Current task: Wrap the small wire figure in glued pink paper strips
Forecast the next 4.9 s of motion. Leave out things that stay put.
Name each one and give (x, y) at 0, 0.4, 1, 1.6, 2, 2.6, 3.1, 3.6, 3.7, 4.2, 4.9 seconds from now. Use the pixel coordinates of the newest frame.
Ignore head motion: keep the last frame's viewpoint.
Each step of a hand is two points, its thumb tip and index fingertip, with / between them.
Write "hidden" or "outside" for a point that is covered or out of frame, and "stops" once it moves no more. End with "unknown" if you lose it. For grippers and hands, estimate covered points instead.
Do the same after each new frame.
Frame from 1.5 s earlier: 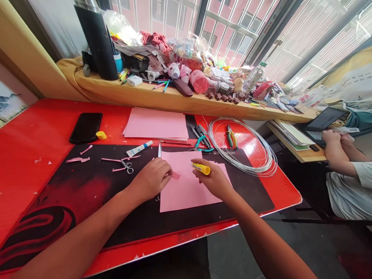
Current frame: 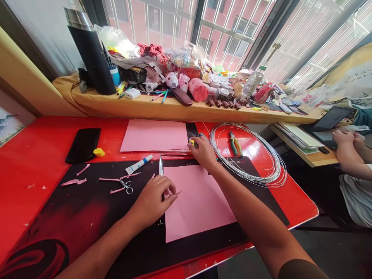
small pink paper strip: (176, 193) (172, 181) (165, 173) (166, 176) (167, 177) (164, 181) (164, 182) (162, 184) (162, 184) (161, 187) (161, 189)
small wire figure: (123, 184) (123, 184) (123, 184) (123, 184) (123, 184) (123, 184) (123, 184) (126, 187) (127, 185) (152, 178) (164, 177)
left hand: (177, 192)/(173, 195) (174, 183)/(168, 185) (162, 175)/(158, 169) (118, 170)/(118, 172) (120, 186)/(119, 185) (117, 190)/(122, 186) (117, 177)/(126, 181) (123, 178)/(125, 181) (123, 177)/(124, 180) (142, 169)/(144, 172) (155, 175)/(157, 178)
right hand: (190, 144)/(190, 140) (176, 178)/(173, 179) (168, 173)/(170, 177) (171, 174)/(173, 181) (172, 176)/(173, 182) (170, 180)/(170, 185) (169, 181)/(170, 186) (168, 182)/(169, 188) (168, 182)/(169, 187) (167, 184)/(169, 189) (165, 186)/(166, 192)

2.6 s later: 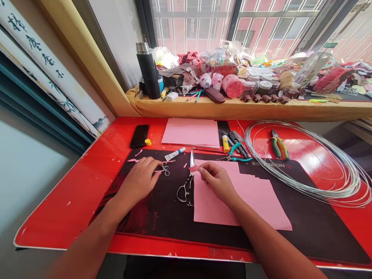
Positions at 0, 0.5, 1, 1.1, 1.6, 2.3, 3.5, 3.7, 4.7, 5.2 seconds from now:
small wire figure: (164, 168) (164, 168) (165, 168) (166, 166) (185, 162) (194, 164) (193, 160) (192, 160) (188, 162) (188, 163)
left hand: (158, 169)/(162, 168) (159, 160)/(164, 165) (162, 162)/(163, 165) (162, 161)/(163, 164) (177, 156)/(178, 159) (186, 163)/(188, 166) (196, 164)/(191, 167) (193, 162)/(191, 166) (190, 164)/(189, 166) (190, 165)/(190, 166)
right hand: (199, 167)/(199, 173) (199, 168)/(199, 174) (197, 169)/(198, 175) (197, 169)/(198, 175) (197, 169)/(198, 175) (195, 171)/(195, 177) (197, 169)/(197, 174) (197, 169)/(198, 175) (198, 175)/(192, 175) (195, 177)/(191, 176)

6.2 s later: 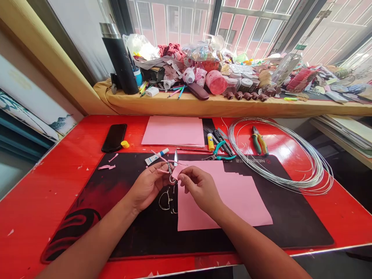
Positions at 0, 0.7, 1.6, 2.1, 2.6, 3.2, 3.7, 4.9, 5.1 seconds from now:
small pink paper strip: (176, 173) (180, 174) (179, 179) (177, 181) (173, 184) (166, 176) (163, 172) (162, 170) (162, 168)
small wire figure: (170, 169) (172, 170) (147, 167) (148, 169) (137, 161) stops
large metal scissors: (172, 188) (172, 188) (172, 188) (172, 188) (172, 188) (172, 188) (172, 188) (166, 182) (166, 182)
notched pink paper sheet: (221, 197) (221, 197) (221, 197) (221, 197) (221, 197) (221, 197) (226, 199) (229, 202) (229, 202)
left hand: (171, 167)/(173, 166) (173, 167)/(175, 168) (150, 167)/(146, 172) (144, 167)/(141, 171) (168, 184)/(168, 185) (165, 177)/(162, 180) (162, 172)/(161, 175) stops
right hand: (179, 174)/(180, 179) (183, 169)/(182, 179) (178, 173)/(184, 185) (175, 175)/(181, 187) (171, 180)/(175, 190) (169, 184)/(172, 191) (182, 191)/(182, 196) (163, 200)/(167, 192) (160, 200)/(165, 191)

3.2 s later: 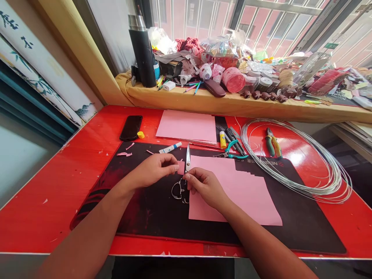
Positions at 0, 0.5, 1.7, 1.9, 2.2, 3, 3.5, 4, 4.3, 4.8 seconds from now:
small pink paper strip: (181, 167) (179, 163) (177, 161) (177, 160) (176, 160) (175, 157) (174, 156) (163, 148) (162, 149) (165, 152)
large metal scissors: (185, 175) (185, 175) (181, 173) (181, 173) (180, 173) (186, 187) (192, 186) (178, 186) (175, 187) (173, 187)
notched pink paper sheet: (232, 193) (237, 195) (241, 196) stops
left hand: (181, 168)/(177, 171) (178, 163)/(176, 166) (176, 162)/(174, 164) (177, 162)/(174, 164) (176, 161)/(173, 163) (175, 158)/(172, 161) (175, 157)/(171, 160) (162, 146)/(159, 152) (162, 147)/(156, 153) (166, 150)/(162, 156)
right hand: (184, 175)/(185, 182) (194, 183)/(193, 188) (176, 189)/(179, 183) (172, 189)/(178, 182) (176, 190)/(178, 180) (187, 195)/(190, 183) (192, 187)/(195, 180) (179, 203)/(181, 186) (177, 214)/(179, 187) (176, 215)/(178, 189)

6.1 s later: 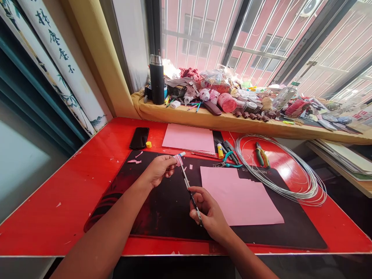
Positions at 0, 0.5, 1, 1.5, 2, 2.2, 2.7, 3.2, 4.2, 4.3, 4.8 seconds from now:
large metal scissors: (188, 186) (188, 185) (188, 185) (188, 185) (188, 187) (188, 187) (189, 187) (190, 188) (196, 178) (193, 177) (188, 181)
right hand: (188, 209)/(187, 191) (189, 209)/(187, 191) (189, 209)/(187, 191) (189, 209)/(187, 192) (188, 210)/(187, 196) (187, 211)/(186, 196) (188, 213)/(186, 197) (189, 210)/(188, 199) (189, 189)/(191, 182) (186, 193)/(188, 182) (185, 182)/(184, 181)

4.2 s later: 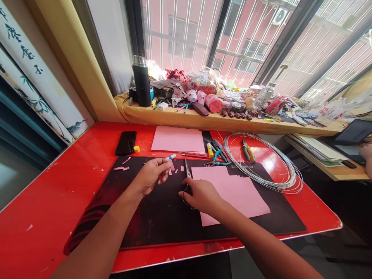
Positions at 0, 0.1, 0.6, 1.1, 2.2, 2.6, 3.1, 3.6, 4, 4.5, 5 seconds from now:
small pink paper strip: (171, 166) (172, 167) (174, 167) (177, 167) (181, 172) (181, 172) (182, 177) (182, 180) (181, 181) (188, 177) (187, 177)
small wire figure: hidden hidden hidden hidden (166, 158) (166, 158) (166, 158) (166, 158) (166, 158) (166, 158) (163, 170)
large metal scissors: (188, 179) (185, 179) (180, 184) stops
left hand: (175, 163)/(171, 169) (175, 164)/(171, 169) (178, 165)/(170, 170) (180, 165)/(173, 170) (182, 165)/(176, 170) (181, 165)/(175, 170) (182, 170)/(176, 174) (183, 172)/(178, 176) (185, 174)/(180, 179) (170, 160)/(166, 161) (151, 162)/(149, 165)
right hand: (181, 192)/(184, 184) (179, 196)/(180, 184) (177, 185)/(176, 183) (179, 172)/(179, 175) (184, 174)/(187, 179) (185, 174)/(185, 179) (185, 178)/(182, 176) (185, 180)/(182, 179) (185, 181)/(184, 182) (187, 173)/(189, 178) (186, 173)/(188, 179)

